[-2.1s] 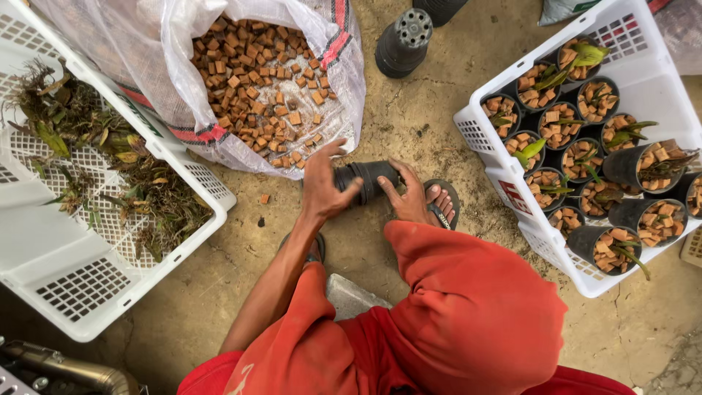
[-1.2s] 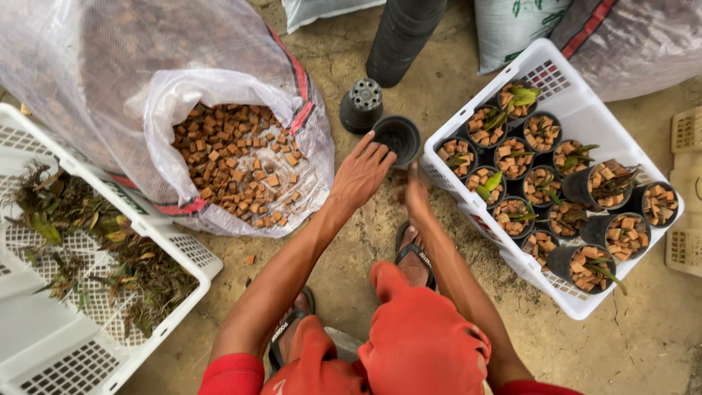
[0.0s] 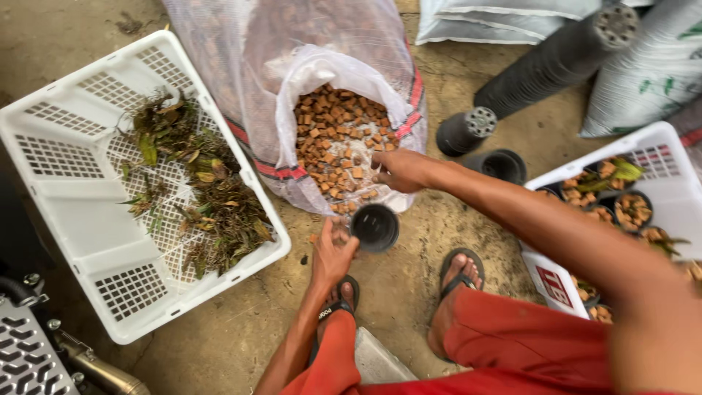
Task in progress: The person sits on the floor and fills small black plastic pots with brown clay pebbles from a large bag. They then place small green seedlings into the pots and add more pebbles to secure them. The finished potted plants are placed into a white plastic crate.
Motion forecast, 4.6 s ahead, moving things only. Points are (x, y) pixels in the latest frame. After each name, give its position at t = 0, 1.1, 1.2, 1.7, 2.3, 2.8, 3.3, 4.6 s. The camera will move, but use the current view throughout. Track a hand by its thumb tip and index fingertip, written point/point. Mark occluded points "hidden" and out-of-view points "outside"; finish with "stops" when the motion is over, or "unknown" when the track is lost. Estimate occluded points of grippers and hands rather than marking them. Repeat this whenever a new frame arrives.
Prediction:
left hand: (356, 239)/(349, 222) (360, 235)/(354, 228) (359, 233)/(353, 226) (354, 242)/(347, 232) (332, 243)/(325, 232) (353, 215)/(338, 202) (201, 177)/(190, 171) (180, 193)/(174, 192)
right hand: (378, 180)/(377, 169) (346, 167)/(345, 136) (348, 162)/(348, 141) (364, 238)/(358, 231) (368, 236)/(362, 229) (376, 208)/(383, 207) (365, 211)/(369, 199) (353, 210)/(355, 195)

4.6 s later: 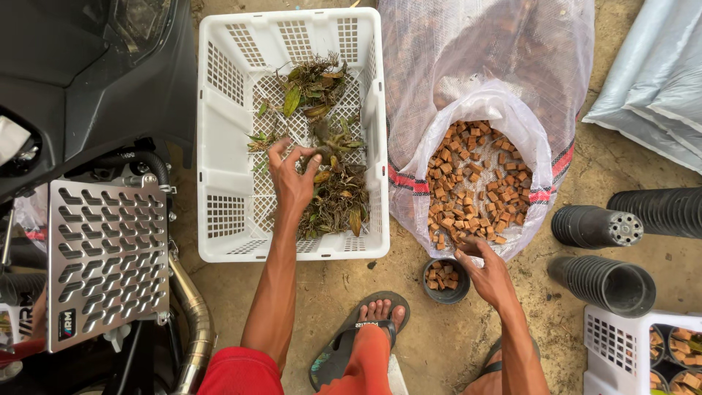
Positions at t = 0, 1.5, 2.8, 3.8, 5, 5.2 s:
small green seedling: (311, 151) (451, 278) (442, 292) stops
left hand: (317, 157)/(311, 153) (438, 298)/(462, 278) (434, 303)/(447, 287) (427, 300)/(442, 284) stops
right hand: (459, 253)/(463, 239) (460, 295)/(460, 281) (457, 227)/(465, 217) (476, 218)/(475, 216) (449, 257)/(448, 265) (451, 252)/(452, 247)

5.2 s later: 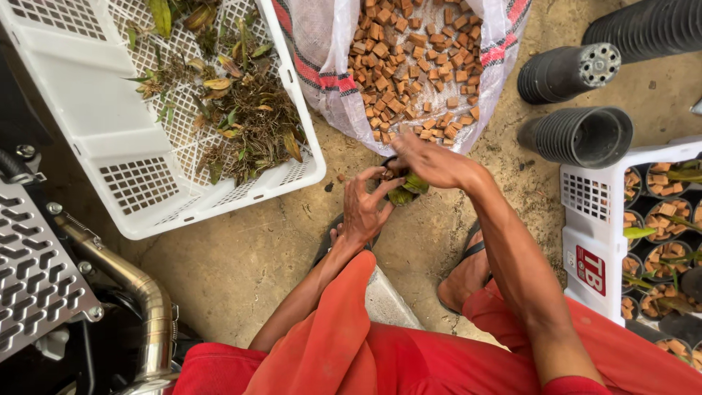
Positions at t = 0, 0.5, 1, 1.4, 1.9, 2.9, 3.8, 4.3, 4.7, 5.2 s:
small green seedling: (406, 188) (405, 179) (395, 174) (392, 178) (400, 182) (416, 195) (422, 189) stops
left hand: (390, 203)/(398, 182) (397, 200)/(393, 181) (402, 191)/(384, 185) (403, 193)/(385, 188) (401, 198)/(389, 181) (416, 217)/(420, 174) (350, 185)/(338, 171) (394, 195)/(391, 172) (408, 209)/(405, 169) (392, 202)/(394, 178)
right hand: (398, 144)/(405, 137) (418, 156)/(418, 132) (419, 182)/(418, 163) (433, 191)/(419, 178) (430, 178)/(428, 168) (427, 192)/(424, 167) (435, 142)/(440, 133) (408, 145)/(409, 141) (421, 170)/(418, 158) (403, 173)/(422, 159)

